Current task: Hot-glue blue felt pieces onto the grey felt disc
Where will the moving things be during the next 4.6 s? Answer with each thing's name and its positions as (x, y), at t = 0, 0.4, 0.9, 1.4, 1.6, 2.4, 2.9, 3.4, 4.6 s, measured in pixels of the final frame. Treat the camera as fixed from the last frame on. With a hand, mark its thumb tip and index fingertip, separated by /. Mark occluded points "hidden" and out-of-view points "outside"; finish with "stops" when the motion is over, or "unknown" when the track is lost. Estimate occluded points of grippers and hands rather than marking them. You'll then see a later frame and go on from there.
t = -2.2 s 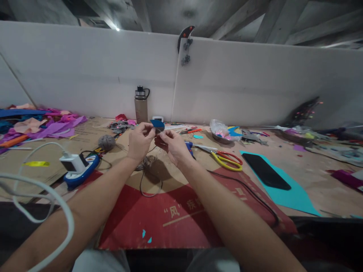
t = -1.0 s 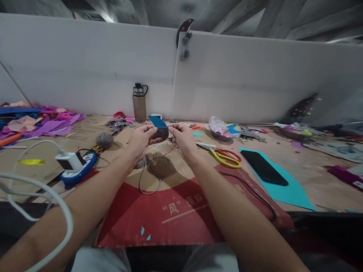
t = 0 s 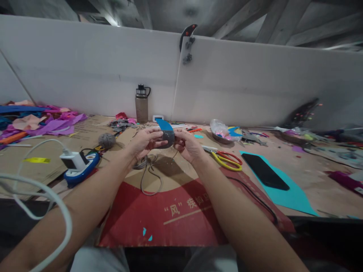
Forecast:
left hand: (164, 133)/(165, 131) (163, 132)/(164, 132) (161, 132)/(163, 130) (162, 132)/(164, 131) (162, 133)/(164, 133) (165, 132)/(165, 136) (163, 129)/(162, 132) (172, 138)/(168, 132) (165, 131)/(163, 132)
right hand: (175, 132)/(176, 133) (170, 135)/(172, 136) (172, 132)/(172, 134) (170, 133)/(169, 133) (169, 134)/(168, 135) (171, 134)/(173, 136) (170, 132)/(169, 133) stops

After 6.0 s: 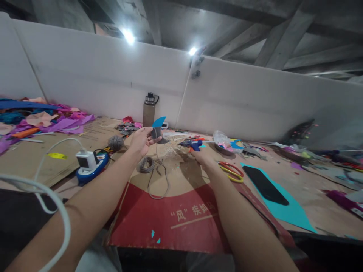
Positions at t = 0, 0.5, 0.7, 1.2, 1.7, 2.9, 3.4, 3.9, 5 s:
blue and grey felt piece: (158, 129) (159, 131) (162, 132) (163, 133) (163, 133) (161, 132) (160, 131) (161, 131) (169, 134)
blue hot glue gun: (193, 144) (187, 131) (185, 133) (183, 134) (184, 134) (185, 134) (187, 133) (189, 135) (197, 155)
left hand: (153, 129)/(152, 129) (155, 129)/(153, 131) (158, 130)/(155, 131) (160, 130)/(158, 132) (159, 129)/(157, 131) (159, 129)/(156, 131) (157, 128)/(155, 130) (157, 127)/(155, 129) (165, 132)/(164, 133)
right hand: (190, 152)/(191, 152) (184, 144)/(185, 135) (182, 143)/(180, 137) (180, 144)/(179, 139) (180, 144)/(181, 139) (181, 144)/(181, 137) (182, 143)/(183, 139) (184, 143)/(186, 140) (173, 137)/(173, 139)

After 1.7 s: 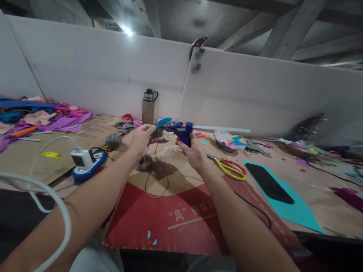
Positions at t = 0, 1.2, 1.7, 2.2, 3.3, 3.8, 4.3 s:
blue and grey felt piece: (161, 130) (159, 129) (158, 128) (159, 127) (167, 130) (171, 132) (172, 135)
blue hot glue gun: (182, 131) (183, 130) (185, 130) (187, 131) (196, 150) stops
left hand: (156, 126)/(154, 128) (156, 126)/(153, 128) (154, 125)/(152, 127) (154, 124)/(152, 126) (162, 129)/(161, 130) (167, 131)/(165, 132) (167, 132)/(169, 132)
right hand: (178, 141)/(179, 136) (179, 141)/(179, 133) (181, 140)/(181, 135) (183, 140)/(185, 137) (171, 134)/(171, 135) (179, 131)/(177, 134) (177, 134)/(177, 136)

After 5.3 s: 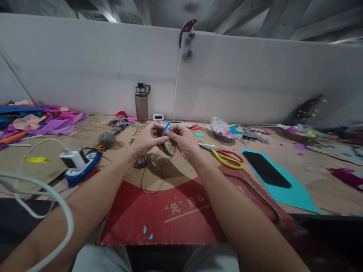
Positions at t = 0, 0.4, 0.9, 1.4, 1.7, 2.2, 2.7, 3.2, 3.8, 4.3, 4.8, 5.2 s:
blue and grey felt piece: (166, 134) (161, 134) (162, 133) (164, 131) (165, 131) (159, 129) (149, 122) (147, 122) (150, 122) stops
blue hot glue gun: (184, 144) (184, 144) (184, 144) (184, 144) (184, 144) (184, 144) (184, 144) (178, 143) (186, 118) (170, 122) stops
left hand: (168, 137)/(164, 130) (165, 133)/(168, 132) (165, 135)/(168, 132) (165, 131)/(163, 131) (164, 132)/(164, 132) (159, 128)/(159, 128) (148, 121)/(147, 122) (146, 120)/(144, 120) (148, 121)/(145, 121) stops
right hand: (166, 131)/(171, 132) (168, 131)/(169, 131) (171, 129)/(169, 128) (173, 129)/(171, 130) (171, 131)/(171, 134) (167, 134)/(172, 126) (162, 149)/(162, 155) (184, 150)/(184, 150) (184, 133)/(186, 124) (172, 133)/(172, 127) stops

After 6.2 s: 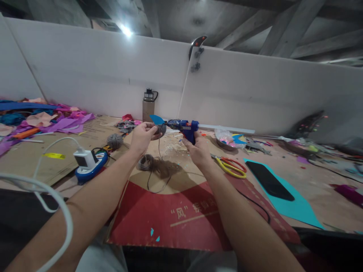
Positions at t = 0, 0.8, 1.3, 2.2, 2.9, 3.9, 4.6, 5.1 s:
blue and grey felt piece: (159, 125) (159, 126) (162, 126) (171, 133) (172, 133) (173, 136) (174, 138) (179, 136)
blue hot glue gun: (187, 128) (186, 141) (186, 147) hidden hidden hidden hidden hidden
left hand: (158, 127)/(155, 126) (158, 126)/(155, 125) (161, 128)/(158, 128) (171, 133)/(168, 132) (171, 133)/(171, 133) (171, 135)/(171, 135) (175, 135)/(174, 137) (178, 138)/(178, 136)

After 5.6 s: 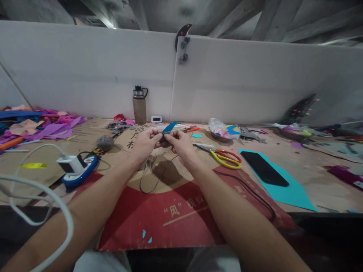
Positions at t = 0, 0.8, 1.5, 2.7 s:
blue and grey felt piece: (167, 134) (159, 130) (148, 125) (144, 123)
grey yarn strand: (151, 176) (157, 176) (151, 166) (152, 166)
left hand: (165, 134)/(165, 134) (154, 128)/(151, 128) (141, 125)/(139, 125) (137, 126)/(136, 125)
right hand: (165, 134)/(170, 137) (167, 134)/(170, 138) (177, 135)/(177, 137) (174, 136)/(175, 134)

